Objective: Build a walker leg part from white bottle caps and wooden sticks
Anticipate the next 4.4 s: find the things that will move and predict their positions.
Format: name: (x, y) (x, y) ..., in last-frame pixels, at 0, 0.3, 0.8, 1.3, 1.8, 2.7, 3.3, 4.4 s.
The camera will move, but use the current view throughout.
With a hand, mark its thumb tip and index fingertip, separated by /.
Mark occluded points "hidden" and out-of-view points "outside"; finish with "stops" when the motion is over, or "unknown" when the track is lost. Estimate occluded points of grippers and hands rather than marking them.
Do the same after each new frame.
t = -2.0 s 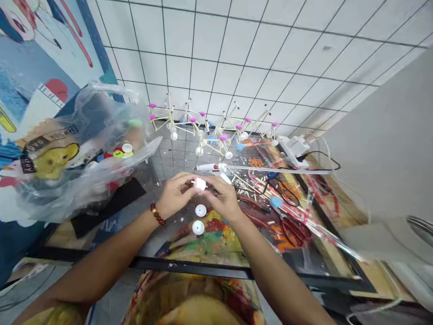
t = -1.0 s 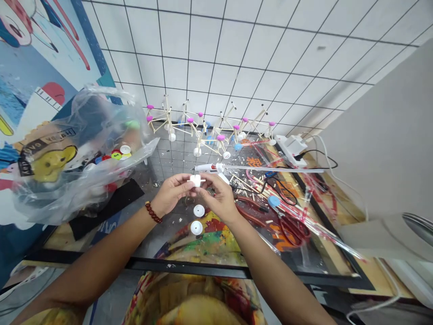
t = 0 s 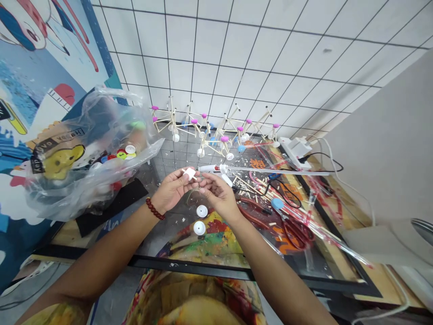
white bottle cap with wooden stick: (189, 172) (189, 175) (194, 183) (197, 187) (195, 187) (196, 183) (191, 185) (190, 202)
small white bottle cap with hole: (193, 174) (194, 176) (198, 186) (202, 189) (202, 190) (202, 186) (198, 188) (201, 208)
left hand: (191, 175)/(194, 171) (190, 173)/(198, 169) (201, 191)/(200, 177) (199, 192)/(205, 182) (199, 192)/(203, 182) (192, 182)/(200, 181) (194, 188)/(199, 185) (194, 209)/(197, 209)
right hand: (200, 190)/(201, 175) (205, 185)/(203, 175) (202, 187)/(199, 180) (201, 191)/(202, 184) (197, 191)/(199, 186) (200, 189)/(202, 182) (200, 189)/(199, 182) (201, 210)/(199, 206)

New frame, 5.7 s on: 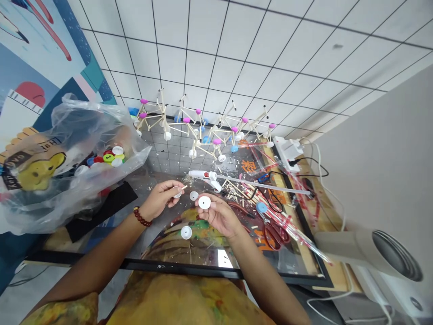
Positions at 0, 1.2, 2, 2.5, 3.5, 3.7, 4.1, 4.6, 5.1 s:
white bottle cap with wooden stick: (179, 192) (182, 191) (192, 198) (175, 168) (191, 166) (190, 167) (192, 169) stops
white bottle cap with hole: (204, 202) (200, 203) (192, 209) (187, 163) (203, 166) (203, 166) (205, 168) stops
white hot glue gun: (204, 175) (204, 175) (203, 176) (230, 162) (229, 176) (229, 180) stops
left hand: (184, 188)/(184, 189) (185, 196)/(188, 187) (193, 216)/(194, 206) (189, 168)/(189, 159) (207, 172)/(206, 164) (208, 173)/(207, 165) (209, 175)/(208, 166) (209, 177)/(210, 169) (210, 179)/(210, 170)
right hand: (208, 203)/(200, 198) (197, 208)/(196, 195) (201, 184)/(205, 180) (226, 169)/(221, 169) (227, 184)/(223, 182) (227, 187)/(222, 184) (229, 185)/(224, 183) (227, 186)/(223, 184) (226, 188)/(223, 186)

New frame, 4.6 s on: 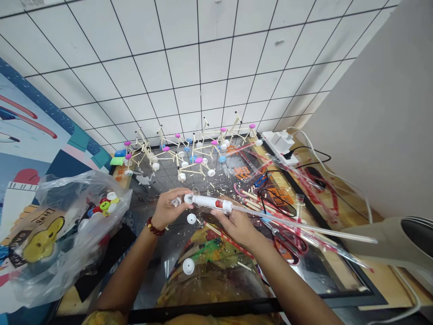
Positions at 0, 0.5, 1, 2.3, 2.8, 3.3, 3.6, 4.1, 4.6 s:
white bottle cap with wooden stick: (176, 202) (177, 203) (160, 193) (178, 203) (177, 206) (179, 208) (177, 206) (157, 195) (155, 196)
white bottle cap with hole: (189, 199) (189, 199) (172, 188) (188, 196) (188, 198) (188, 200) (188, 199) (172, 190) (171, 188)
white hot glue gun: (213, 203) (213, 204) (232, 195) (215, 204) (216, 205) (217, 207) (216, 206) (212, 196) (206, 189)
left hand: (194, 204)/(193, 196) (195, 205)/(193, 196) (177, 193)/(173, 183) (192, 201)/(187, 187) (194, 204)/(186, 192) (194, 207)/(187, 194) (193, 207)/(188, 193) (176, 197)/(161, 178) (173, 192)/(160, 175)
right hand: (213, 209)/(211, 207) (213, 211)/(212, 208) (227, 203)/(224, 203) (216, 210)/(214, 207) (217, 212)/(216, 211) (217, 213)/(216, 212) (217, 213)/(216, 212) (215, 202)/(212, 199) (211, 200)/(211, 196)

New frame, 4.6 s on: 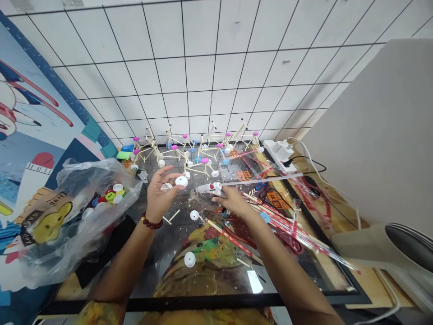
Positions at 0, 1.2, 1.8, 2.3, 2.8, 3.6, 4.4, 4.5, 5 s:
white bottle cap with wooden stick: (166, 188) (185, 198) (199, 211) (198, 219) (202, 230) (207, 205) (212, 209) stops
white bottle cap with hole: (181, 181) (201, 197) (205, 203) (207, 228) (210, 239) (225, 202) (224, 205) stops
left hand: (184, 185)/(172, 168) (205, 203)/(197, 181) (202, 207)/(212, 188) (211, 237)/(213, 194) (212, 253)/(223, 207) (210, 209)/(210, 202) (214, 215)/(215, 204) stops
right hand: (214, 199)/(215, 195) (210, 211)/(207, 198) (204, 213)/(204, 200) (214, 233)/(200, 227) (213, 249)/(211, 242) (223, 209)/(222, 198) (225, 211)/(221, 200) stops

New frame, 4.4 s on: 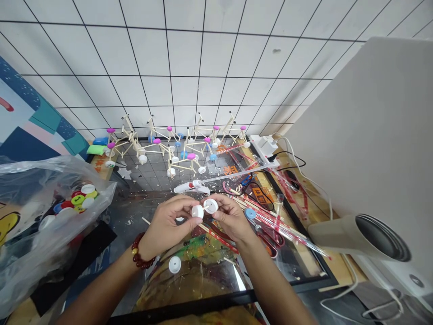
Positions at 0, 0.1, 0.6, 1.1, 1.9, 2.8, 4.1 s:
white bottle cap with wooden stick: (198, 212) (197, 211) (198, 213) (196, 211) (191, 264) hidden (202, 211)
white bottle cap with hole: (210, 207) (210, 206) (209, 207) (208, 207) (214, 199) (217, 204) (215, 206)
left hand: (200, 219)/(201, 207) (199, 219)/(200, 206) (201, 219)/(202, 206) (200, 216)/(200, 205) (204, 227)/(202, 230) (146, 322)/(168, 312) (213, 220)/(210, 203)
right hand: (212, 214)/(208, 201) (212, 214)/(208, 202) (211, 215)/(206, 202) (209, 215)/(206, 201) (213, 207)/(214, 194) (219, 212)/(217, 198) (216, 216)/(215, 201)

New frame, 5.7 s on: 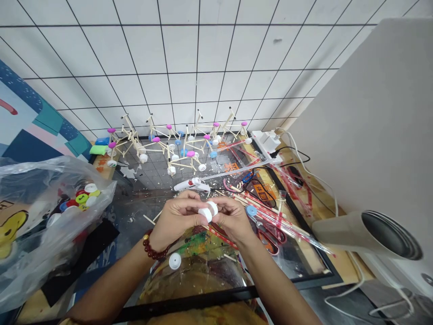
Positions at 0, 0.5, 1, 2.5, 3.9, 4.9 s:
white bottle cap with wooden stick: (205, 215) (206, 205) (203, 207) (202, 203) (202, 206) (206, 211)
left hand: (209, 222)/(206, 206) (208, 211)/(206, 197) (209, 217)/(206, 199) (209, 214)/(206, 195) (208, 214)/(208, 197) (207, 214)/(209, 205)
right hand: (212, 217)/(211, 202) (209, 217)/(213, 202) (206, 218)/(208, 204) (214, 209)/(209, 206) (209, 212)/(204, 197) (204, 218)/(204, 202)

